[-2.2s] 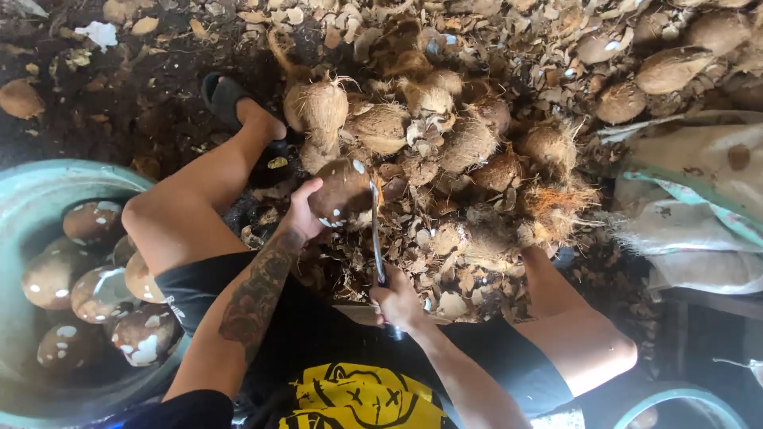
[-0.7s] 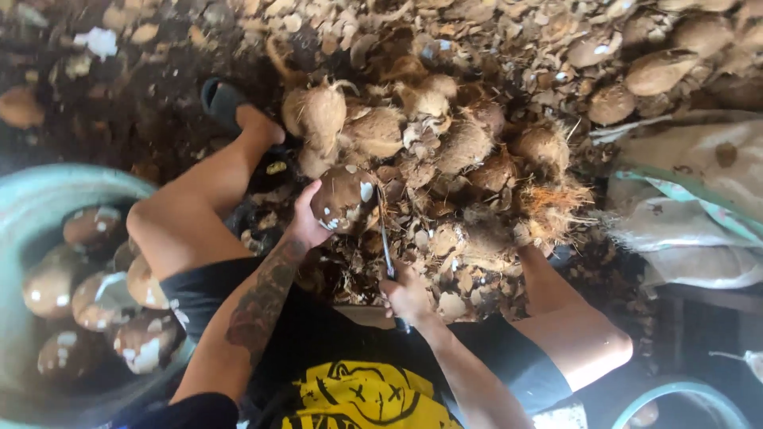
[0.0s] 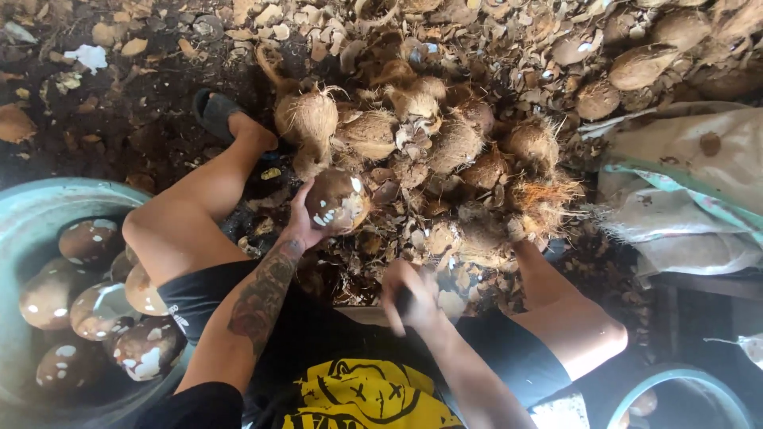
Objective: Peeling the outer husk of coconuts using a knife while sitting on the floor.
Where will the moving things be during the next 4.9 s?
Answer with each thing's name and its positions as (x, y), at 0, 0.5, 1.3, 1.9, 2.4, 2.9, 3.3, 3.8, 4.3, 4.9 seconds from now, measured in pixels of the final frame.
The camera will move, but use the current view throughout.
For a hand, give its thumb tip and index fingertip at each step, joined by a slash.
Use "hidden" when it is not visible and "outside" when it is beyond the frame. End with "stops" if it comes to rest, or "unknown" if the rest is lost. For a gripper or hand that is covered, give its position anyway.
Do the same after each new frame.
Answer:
shelled brown coconut with white patches: (337, 200) (331, 196) (336, 202) (319, 198) (328, 203) (332, 206) (340, 215) (331, 215) (326, 205) (324, 203)
curved machete knife: (404, 292) (485, 282) (388, 239) (370, 255) (538, 325) (444, 232) (399, 260) (391, 272) (401, 268) (384, 254)
left hand: (316, 175)/(332, 187) (302, 176)/(318, 181) (313, 173)/(343, 178) (284, 177)/(314, 176) (300, 178)/(329, 183) (301, 182)/(333, 184) (311, 235)/(306, 190) (302, 183)/(330, 190) (293, 182)/(323, 184) (291, 181)/(320, 185)
right hand: (376, 271)/(383, 252) (397, 292)/(408, 298) (363, 277)/(368, 278) (368, 281)/(367, 286) (398, 290)/(411, 302) (398, 277)/(402, 282) (378, 291)/(383, 292) (382, 285)/(380, 292) (387, 281)/(383, 281) (367, 283)/(366, 267)

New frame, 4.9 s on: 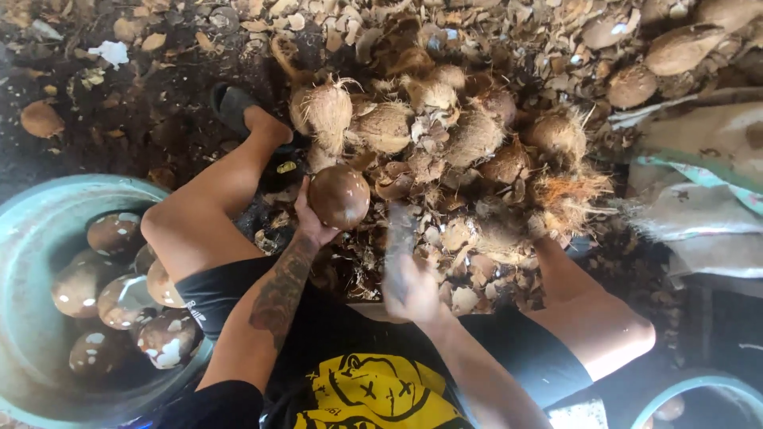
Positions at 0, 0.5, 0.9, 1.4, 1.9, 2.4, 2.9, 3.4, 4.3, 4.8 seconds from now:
shelled brown coconut with white patches: (339, 197) (346, 211) (359, 227) (354, 213) (352, 202) (352, 195) (353, 201) (358, 209) (361, 203) (362, 204)
curved machete knife: (398, 250) (444, 270) (401, 242) (396, 245) (405, 234) (425, 229) (402, 237) (386, 235) (410, 243) (412, 233)
left hand: (305, 175)/(335, 178) (326, 179)/(350, 187) (359, 199)/(363, 201) (326, 179)/(358, 188) (316, 164)/(351, 168) (310, 169)/(347, 168) (336, 172)/(353, 179) (353, 189)/(349, 181) (336, 178)/(362, 180) (341, 178)/(363, 183)
right hand: (380, 279)/(379, 263) (404, 272)/(400, 260) (404, 289)/(406, 289) (400, 293)/(400, 281) (406, 284)/(407, 271) (414, 267)/(412, 266) (390, 280)/(400, 272) (395, 286)/(399, 277) (404, 280)/(405, 278) (401, 271)/(404, 265)

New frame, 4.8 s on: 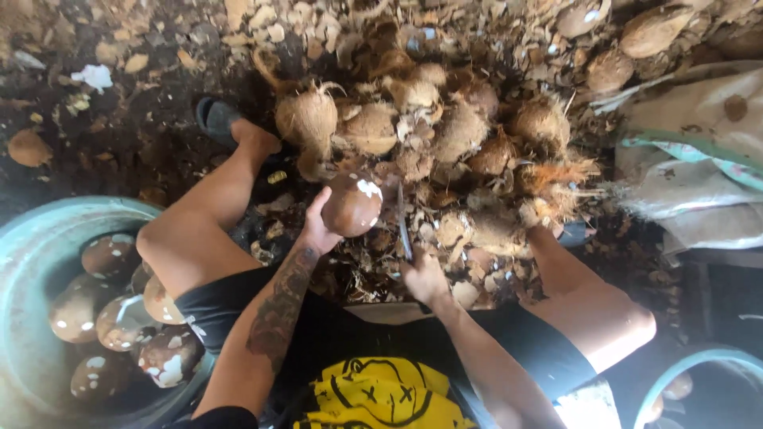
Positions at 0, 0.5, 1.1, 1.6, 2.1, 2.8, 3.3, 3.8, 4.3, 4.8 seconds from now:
curved machete knife: (403, 229) (387, 230) (376, 250) (385, 243) (400, 232) (377, 229) (407, 237) (377, 227) (386, 228) (400, 220)
left hand: (328, 180)/(351, 183) (357, 197)/(347, 181) (357, 188)/(338, 175) (305, 176)/(334, 171) (320, 176)/(340, 177) (345, 189)/(333, 179) (325, 174)/(336, 183) (338, 186)/(333, 190) (353, 196)/(345, 193) (325, 178)/(341, 181)
right hand: (396, 267)/(398, 261) (394, 276)/(393, 261) (399, 284)/(396, 265) (394, 279)/(391, 261) (398, 269)/(397, 257) (389, 278)/(389, 263) (394, 265)/(398, 260) (376, 270)/(378, 254) (391, 265)/(396, 249) (391, 270)/(394, 263)

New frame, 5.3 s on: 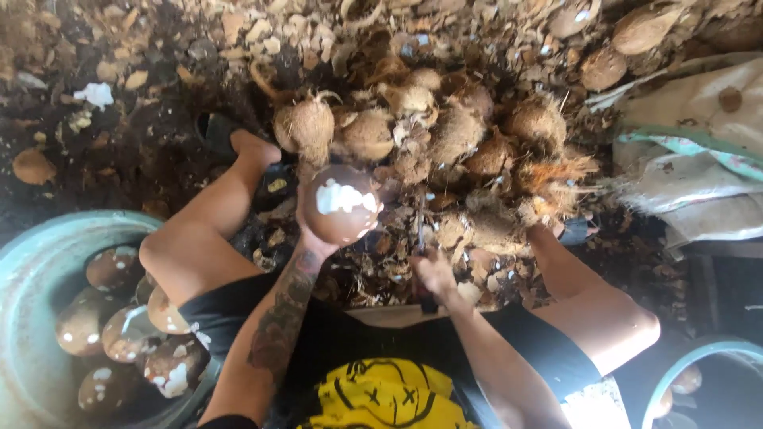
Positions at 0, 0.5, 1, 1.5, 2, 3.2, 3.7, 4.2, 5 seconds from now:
shelled brown coconut with white patches: (340, 205) (345, 211) (336, 209) (334, 208) (351, 220) (340, 222) (205, 167) (86, 264) (115, 258)
curved machete knife: (421, 232) (388, 227) (361, 249) (377, 231) (363, 272) (424, 197) hidden hidden hidden
left hand: (317, 175)/(348, 178) (320, 191)/(343, 194) (307, 189)/(334, 192) (303, 187)/(331, 183) (333, 197)/(351, 208) (315, 199)/(339, 203) (187, 152)/(172, 122) (94, 239)/(64, 247) (102, 234)/(105, 240)
right hand: (410, 261)/(412, 259) (395, 279)/(392, 274) (381, 289)/(380, 272) (385, 277)/(386, 265) (390, 283)/(389, 273) (411, 234)/(425, 217) (224, 163)/(242, 119) (152, 250)/(156, 229) (178, 228)/(162, 213)

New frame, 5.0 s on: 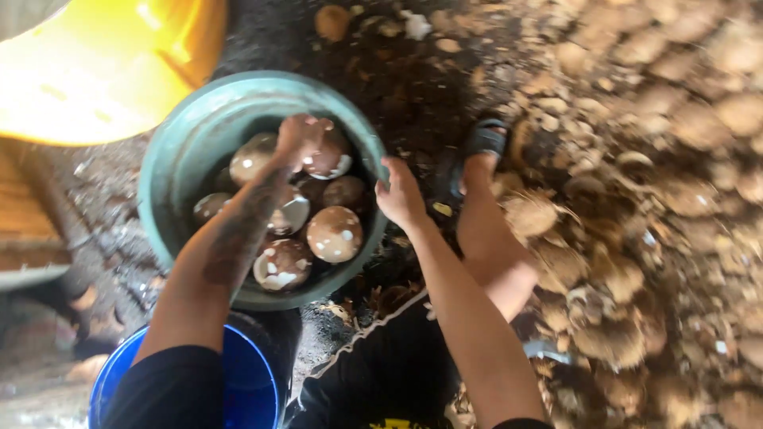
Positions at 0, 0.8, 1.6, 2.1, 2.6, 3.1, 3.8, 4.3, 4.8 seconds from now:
curved machete knife: hidden (519, 348) (517, 345) outside (527, 384) (513, 407) (512, 395) (508, 329) (628, 405)
fibrous tan coconut: hidden (533, 222) (531, 225) (488, 291) (486, 285) (513, 280) (518, 273) (502, 324) (484, 332)
left hand: (334, 125)/(325, 127) (542, 218)/(524, 211) (504, 238)/(517, 208) (486, 254)/(478, 259) (479, 252)/(480, 253) (501, 231)/(508, 234) (503, 219)/(513, 229) (509, 280)/(505, 294) (507, 302)/(485, 317)
right hand: (381, 181)/(383, 159) (517, 363)/(517, 371) (471, 364)/(470, 367) (577, 415)/(585, 424) (482, 399)/(478, 404) (497, 427)/outside (489, 415)/(480, 414) (478, 360)/(501, 354) (540, 318)/(530, 318)

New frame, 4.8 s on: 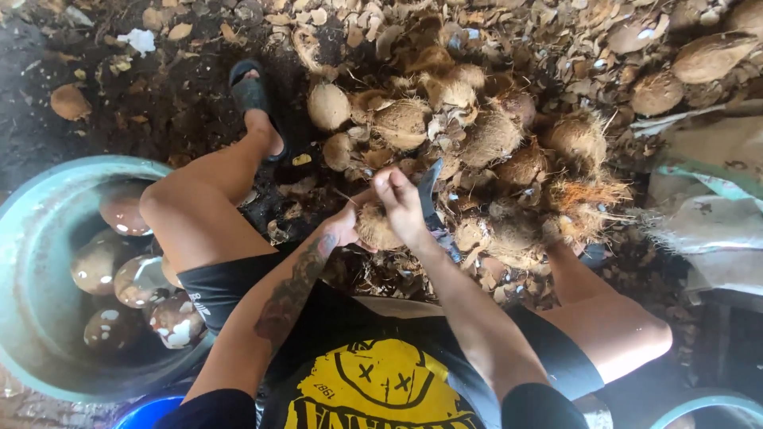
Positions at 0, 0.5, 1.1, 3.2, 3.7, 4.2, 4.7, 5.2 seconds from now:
fibrous tan coconut: (379, 224) (385, 225) (386, 188) (375, 187) (386, 203) (391, 225) (382, 227) (370, 183)
tuft of coconut husk fibers: (381, 188) (486, 178) (584, 196) hidden (591, 197) stops
left hand: (380, 187)/(390, 210) (320, 246)/(379, 208) (369, 151)/(393, 162) (350, 163)/(386, 159) (392, 192)/(395, 169) (402, 241)/(407, 199) (365, 201)/(411, 185) (347, 154)/(377, 157)
right hand: (377, 180)/(371, 186) (534, 188)/(465, 188) (552, 190)/(560, 175) (675, 161)/(677, 156) (398, 198)/(403, 178) (397, 213)/(396, 206) (557, 197)/(556, 193) (439, 226)/(449, 212)

